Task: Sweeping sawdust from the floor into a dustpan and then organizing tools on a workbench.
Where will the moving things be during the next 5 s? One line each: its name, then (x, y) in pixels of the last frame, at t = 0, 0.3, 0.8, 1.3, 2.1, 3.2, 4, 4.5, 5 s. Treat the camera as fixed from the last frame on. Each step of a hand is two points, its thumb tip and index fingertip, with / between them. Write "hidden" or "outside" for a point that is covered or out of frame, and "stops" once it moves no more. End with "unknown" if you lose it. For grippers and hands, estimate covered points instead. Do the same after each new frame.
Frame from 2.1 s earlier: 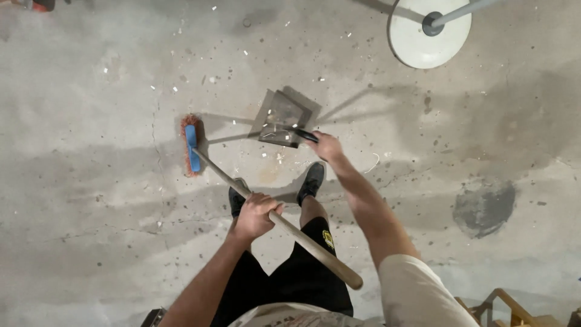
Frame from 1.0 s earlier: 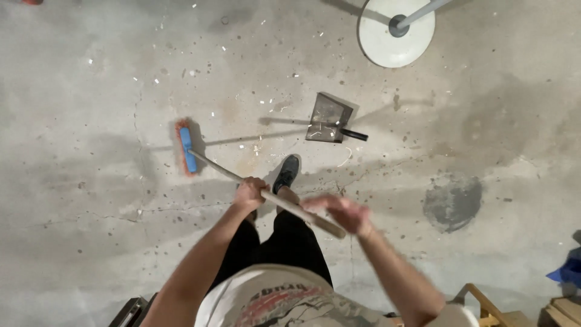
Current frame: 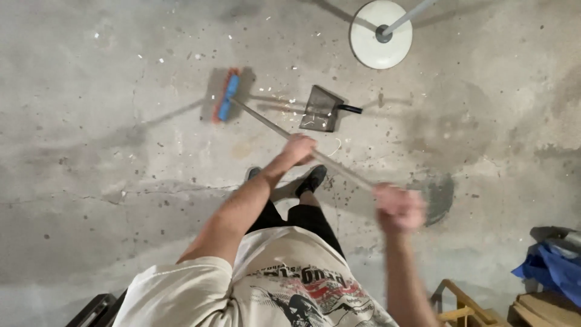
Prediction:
broom with blue head and wooden handle: (287, 135) (328, 143) (310, 159) (359, 159) (335, 105) (353, 128) (379, 153) (312, 145) (234, 158)
left hand: (317, 155)/(315, 151) (344, 157)/(343, 160) (329, 176)/(325, 170) (380, 175)/(372, 176) (346, 126)/(343, 128) (358, 152)/(355, 155) (383, 175)/(383, 173) (308, 162)/(306, 159) (243, 156)/(235, 149)
right hand: (388, 209)/(391, 208) (447, 200)/(431, 221) (452, 189)/(435, 211) (537, 237)/(518, 257) (422, 181)/(406, 191) (457, 194)/(433, 211) (532, 231)/(503, 253) (394, 205)/(384, 216) (282, 136)/(279, 135)

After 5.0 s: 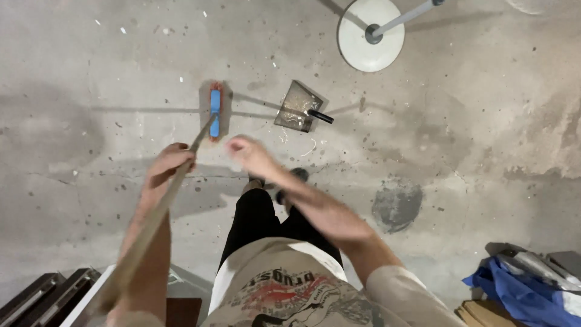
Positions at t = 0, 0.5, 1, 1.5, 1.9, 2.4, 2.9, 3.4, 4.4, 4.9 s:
broom with blue head and wooden handle: (187, 162) (200, 149) (247, 168) (316, 183) (276, 151) (285, 137) (319, 150) (331, 132) (277, 140) (306, 171)
metal dustpan with black handle: (300, 107) (299, 102) (322, 133) (330, 141) (333, 133) (335, 121) (341, 128) (371, 138) (330, 129) (328, 139)
left hand: (196, 161)/(191, 151) (203, 161)/(193, 154) (253, 170)/(244, 163) (322, 186)/(315, 180) (282, 157)/(277, 150) (293, 135)/(288, 131) (326, 157)/(320, 147) (335, 134)/(332, 127) (283, 145)/(278, 136) (311, 175)/(306, 165)
right hand: (231, 155)/(230, 151) (309, 118)/(318, 117) (327, 149)/(332, 150) (328, 161)/(331, 160) (339, 152)/(345, 155) (337, 134)/(340, 135) (356, 149)/(359, 152) (381, 151)/(384, 153) (337, 150)/(339, 151) (331, 154)/(334, 156)

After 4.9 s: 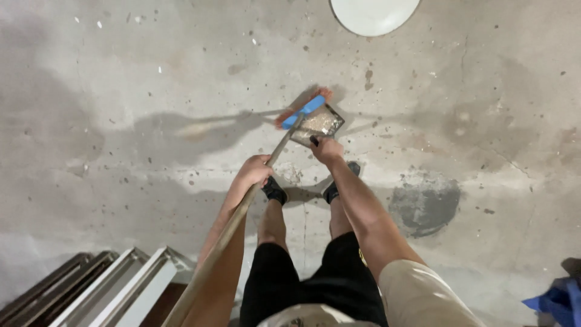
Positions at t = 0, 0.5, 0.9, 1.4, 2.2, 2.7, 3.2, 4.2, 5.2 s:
broom with blue head and wooden handle: (267, 167) (248, 153) (303, 171) (291, 181) (398, 91) (494, 54) (495, 49) outside outside
metal dustpan with black handle: (320, 124) (346, 133) (357, 137) (385, 157) (473, 224) (495, 167) (492, 140) (525, 172) outside
left hand: (270, 173)/(270, 160) (254, 160)/(254, 149) (304, 177)/(303, 165) (298, 185)/(297, 182) (421, 119)/(411, 114) (515, 60)/(512, 57) (498, 54)/(495, 55) outside outside
right hand: (310, 144)/(318, 147) (343, 157)/(352, 161) (347, 160)/(358, 164) (397, 194)/(397, 198) (476, 246)/(463, 251) (483, 172)/(472, 176) (470, 139)/(460, 144) (518, 192)/(498, 195) outside

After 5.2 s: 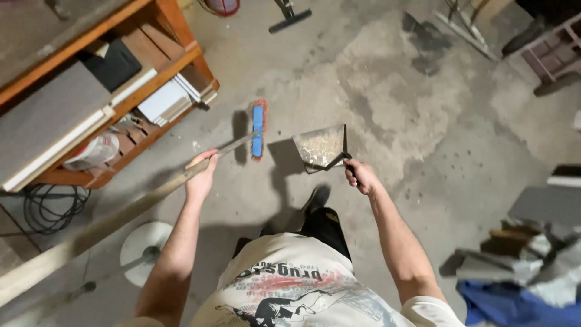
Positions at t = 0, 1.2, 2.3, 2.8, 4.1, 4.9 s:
broom with blue head and wooden handle: (211, 158) (255, 28) outside outside outside outside
metal dustpan with black handle: (322, 148) outside outside outside outside outside
left hand: (215, 156)/(215, 150) outside outside outside outside outside
right hand: (345, 160)/(347, 167) outside outside outside outside outside

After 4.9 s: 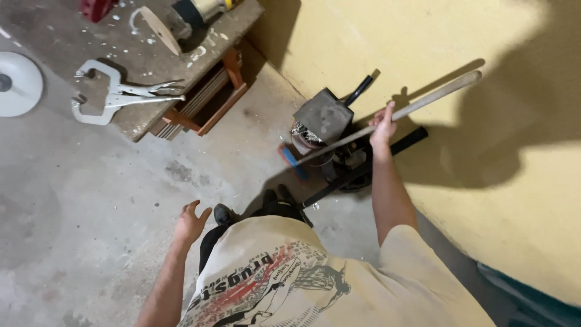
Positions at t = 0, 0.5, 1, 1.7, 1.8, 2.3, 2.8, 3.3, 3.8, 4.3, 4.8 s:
broom with blue head and wooden handle: (372, 128) (384, 117) (366, 136) (366, 136) hidden hidden hidden hidden hidden hidden hidden
left hand: (213, 209)/(200, 202) (209, 207)/(202, 200) (125, 215)/(127, 205) outside outside outside outside outside outside outside outside
right hand: (392, 102)/(378, 115) (385, 104)/(396, 101) (152, 190)/(154, 207) outside outside outside outside outside outside outside outside

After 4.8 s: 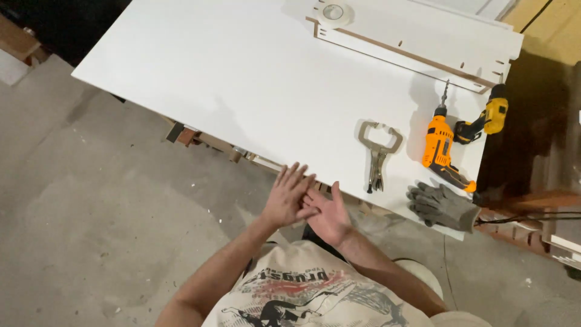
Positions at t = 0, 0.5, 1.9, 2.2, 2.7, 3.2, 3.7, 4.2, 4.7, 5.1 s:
yellow and black cordless drill: (488, 116) (488, 116) (488, 116) (480, 113) (484, 113) (423, 128) (359, 88) (339, 63) (347, 57) (347, 57)
orange corded drill: (439, 145) (439, 145) (439, 145) (439, 145) (439, 145) (439, 145) (439, 145) (439, 145) (427, 139) (432, 141)
left hand: (323, 214)/(317, 175) (287, 127)/(317, 148) (354, 159)/(350, 171) (349, 157)/(346, 168) (340, 152)/(338, 162) (386, 149)/(391, 126) (359, 107)/(349, 99) (335, 79)/(324, 74) (358, 121)/(355, 104) (421, 145)/(439, 137)
right hand: (339, 179)/(294, 178) (290, 183)/(300, 149) (439, 167)/(438, 177) (470, 120)/(493, 121) (474, 119)/(490, 121) (419, 137)/(421, 139) (402, 158)/(396, 158) (397, 192)/(401, 193) (409, 152)/(439, 148) (420, 156)/(435, 141)

